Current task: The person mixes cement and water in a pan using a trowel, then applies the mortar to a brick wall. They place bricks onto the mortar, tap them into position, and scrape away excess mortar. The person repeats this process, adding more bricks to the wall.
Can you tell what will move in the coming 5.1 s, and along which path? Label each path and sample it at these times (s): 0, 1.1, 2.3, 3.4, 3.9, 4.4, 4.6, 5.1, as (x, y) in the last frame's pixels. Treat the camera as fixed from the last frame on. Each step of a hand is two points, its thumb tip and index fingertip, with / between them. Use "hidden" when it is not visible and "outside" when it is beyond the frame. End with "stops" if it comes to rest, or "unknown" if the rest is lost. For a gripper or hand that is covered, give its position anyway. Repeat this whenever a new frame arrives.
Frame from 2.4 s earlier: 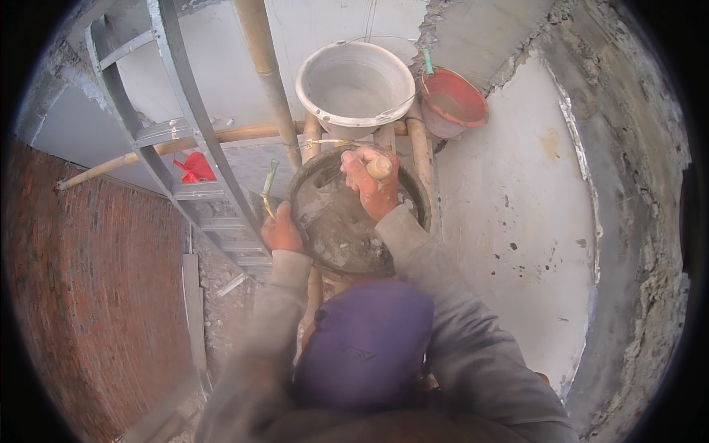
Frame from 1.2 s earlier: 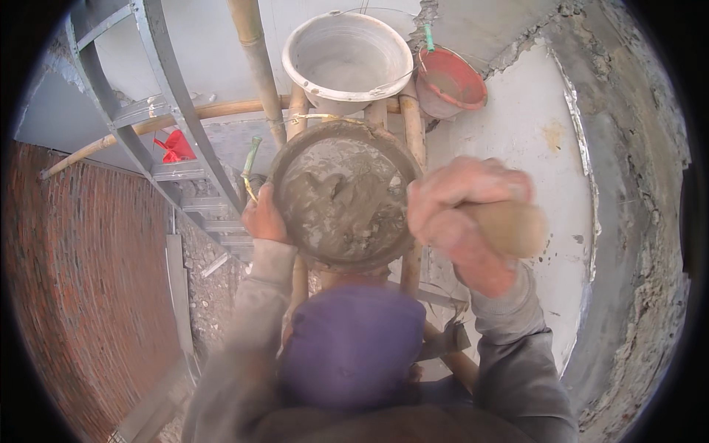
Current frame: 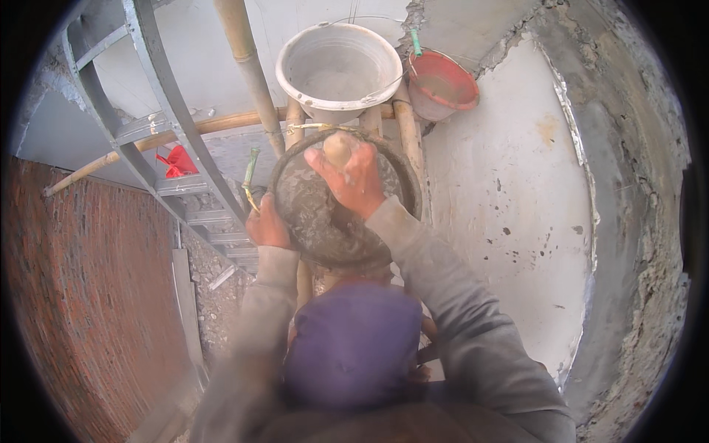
wooden-handled trowel: (341, 177) (431, 176) (414, 83) (408, 67) (404, 176) (335, 203) (345, 211) (361, 214)
white plastic bucket: (338, 71) (339, 67) (400, 52) (352, 55) (324, 72) stops
left hand: (268, 195)/(274, 196) (289, 85)/(268, 88) (342, 54)/(345, 8) (303, 65)/(298, 51) (284, 85)/(277, 86) (442, 50)/(400, 30) (484, 343)/(464, 306) (473, 350)/(462, 342)
right hand: (304, 153)/(320, 157) (448, 195)/(452, 169) (444, 96)/(459, 105) (468, 93)/(463, 102) (471, 168)/(486, 168) (364, 219)/(361, 213) (358, 222)/(360, 212) (403, 254)/(396, 242)

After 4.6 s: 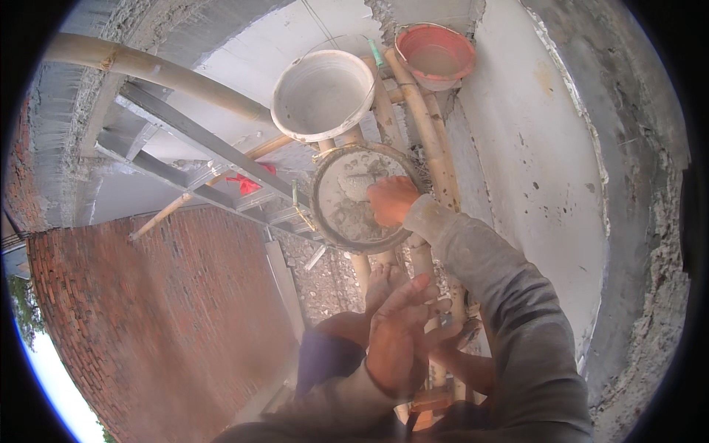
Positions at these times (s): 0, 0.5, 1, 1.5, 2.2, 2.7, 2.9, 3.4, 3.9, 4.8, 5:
wooden-handled trowel: (366, 206) (372, 209) (393, 201) (383, 195) (363, 190) (386, 211) (378, 179) (385, 209) (396, 205) (381, 193) (404, 218)
left hand: (423, 310)/(428, 280) (482, 309)/(477, 301) (454, 314)/(454, 313) (453, 311)/(454, 310) (464, 316)/(463, 312) (461, 312)/(460, 310) (464, 316)/(463, 311) (464, 320)/(465, 317) (461, 329)/(460, 324) (475, 321)/(473, 316) (474, 320)/(476, 315)
right hand: (376, 212)/(379, 203) (405, 235)/(400, 226) (445, 241)/(427, 213) (422, 242)/(418, 223) (388, 192)/(391, 180) (423, 239)/(417, 223) (390, 186)/(394, 169) (412, 251)/(413, 236) (393, 236)/(400, 236) (413, 217)/(412, 216) (458, 261)/(444, 230)

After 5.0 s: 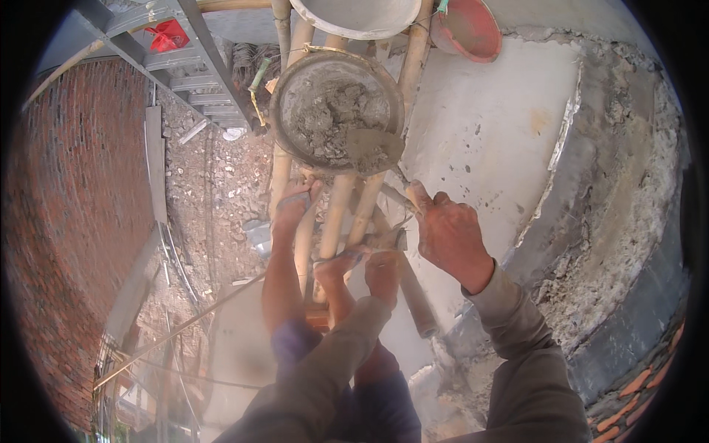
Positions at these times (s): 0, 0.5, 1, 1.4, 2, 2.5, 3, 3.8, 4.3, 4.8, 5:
wooden-handled trowel: (385, 158) (376, 121) (360, 133) (350, 132) (308, 107) (378, 130) (358, 151) (341, 130) (365, 128) (392, 122) (351, 129)
left hand: (390, 260)/(389, 255) (390, 259)/(390, 254) (393, 253)/(396, 255) (391, 254)/(391, 254) (387, 257)/(387, 253) (395, 258)/(394, 256) (385, 276)/(385, 262) (398, 265)/(393, 258) (393, 261)/(393, 256) (390, 259)/(391, 257) (377, 269)/(373, 261)
right hand: (426, 222)/(421, 189) (402, 176)/(400, 153) (388, 151)/(378, 143) (366, 172)/(360, 152) (322, 143)/(318, 142) (419, 159)/(412, 133) (379, 201)/(374, 175) (342, 161)/(347, 160) (378, 181)/(387, 173) (399, 161)/(401, 154) (353, 172)/(348, 165)

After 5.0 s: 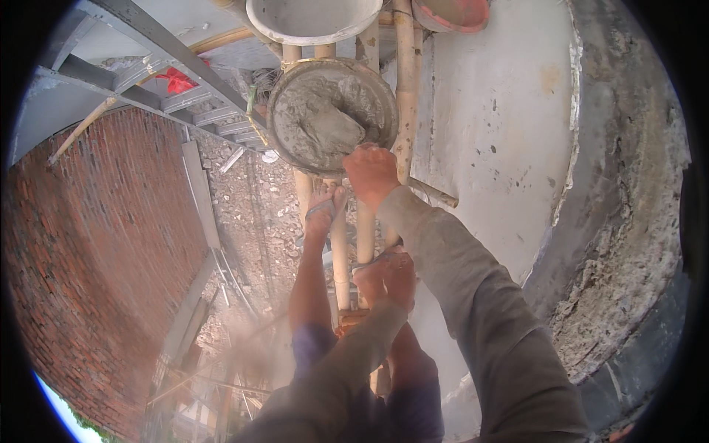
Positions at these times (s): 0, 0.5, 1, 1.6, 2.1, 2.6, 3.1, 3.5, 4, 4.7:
wooden-handled trowel: (350, 131) (358, 94) (391, 111) (374, 124) (371, 136) (367, 132) (393, 280) hidden hidden hidden
left hand: (406, 268)/(402, 261) (417, 262)/(415, 264) (419, 257)/(418, 254) (413, 268)/(415, 262) (417, 269)/(416, 260) (416, 261)/(418, 262) (412, 293)/(408, 284) (462, 175)/(438, 131) unknown
right hand: (360, 173)/(355, 167) (360, 140)/(355, 138) (402, 173)/(398, 169) (367, 158)/(372, 148) (393, 177)/(391, 175) (376, 165)/(391, 164) (436, 353)/(445, 331) unknown

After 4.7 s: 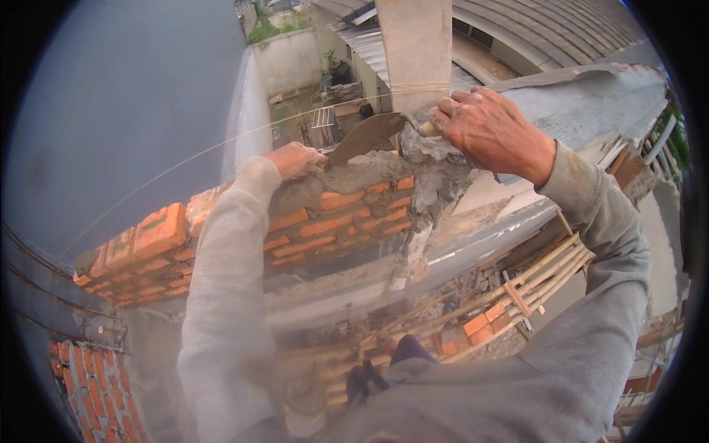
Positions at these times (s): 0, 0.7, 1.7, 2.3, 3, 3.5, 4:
wooden-handled trowel: (385, 130) (344, 247) (298, 379) (312, 379) (286, 391) (337, 291) (415, 182)
left hand: (314, 157)/(319, 160) (240, 285)/(240, 253) (438, 416)/(437, 414) (448, 410)/(450, 409) (373, 421)/(374, 419) (258, 357)/(260, 352) (257, 204)/(277, 180)
right hand: (452, 124)/(447, 116) (362, 297)/(364, 293) (312, 369)/(309, 367) (322, 375)/(320, 370) (310, 371)/(312, 366) (398, 295)/(405, 288) (497, 190)/(506, 189)

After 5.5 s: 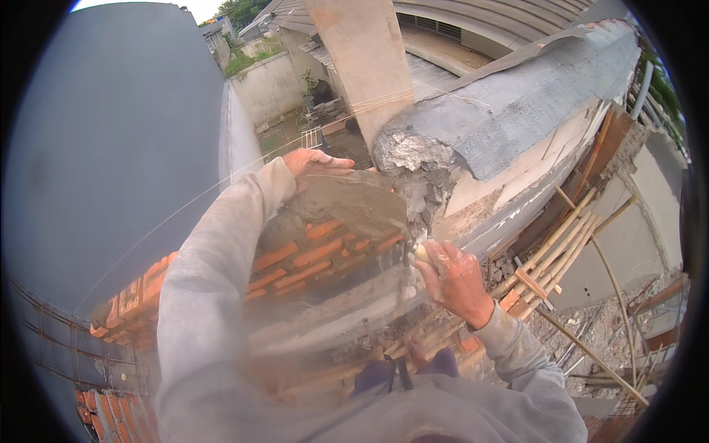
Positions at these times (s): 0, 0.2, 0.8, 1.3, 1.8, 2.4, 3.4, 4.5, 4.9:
wooden-handled trowel: (379, 213) (355, 234) (427, 213) (413, 201) (424, 210) (370, 259) (361, 228) (388, 238) (352, 248)
left hand: (331, 168)/(346, 170) (332, 161)/(352, 166) (337, 160)/(357, 162) (333, 158)/(343, 163) (322, 212)/(333, 162) (315, 219)/(326, 182) (319, 219)/(328, 167) (317, 221)/(326, 170) (336, 190)/(330, 166)
right hand: (419, 262)/(426, 246) (381, 285)/(390, 273) (435, 273)/(444, 256) (452, 262)/(455, 239) (439, 280)/(446, 263) (386, 296)/(392, 293) (378, 262)/(375, 277) (394, 289)/(398, 294) (348, 298)/(359, 294)

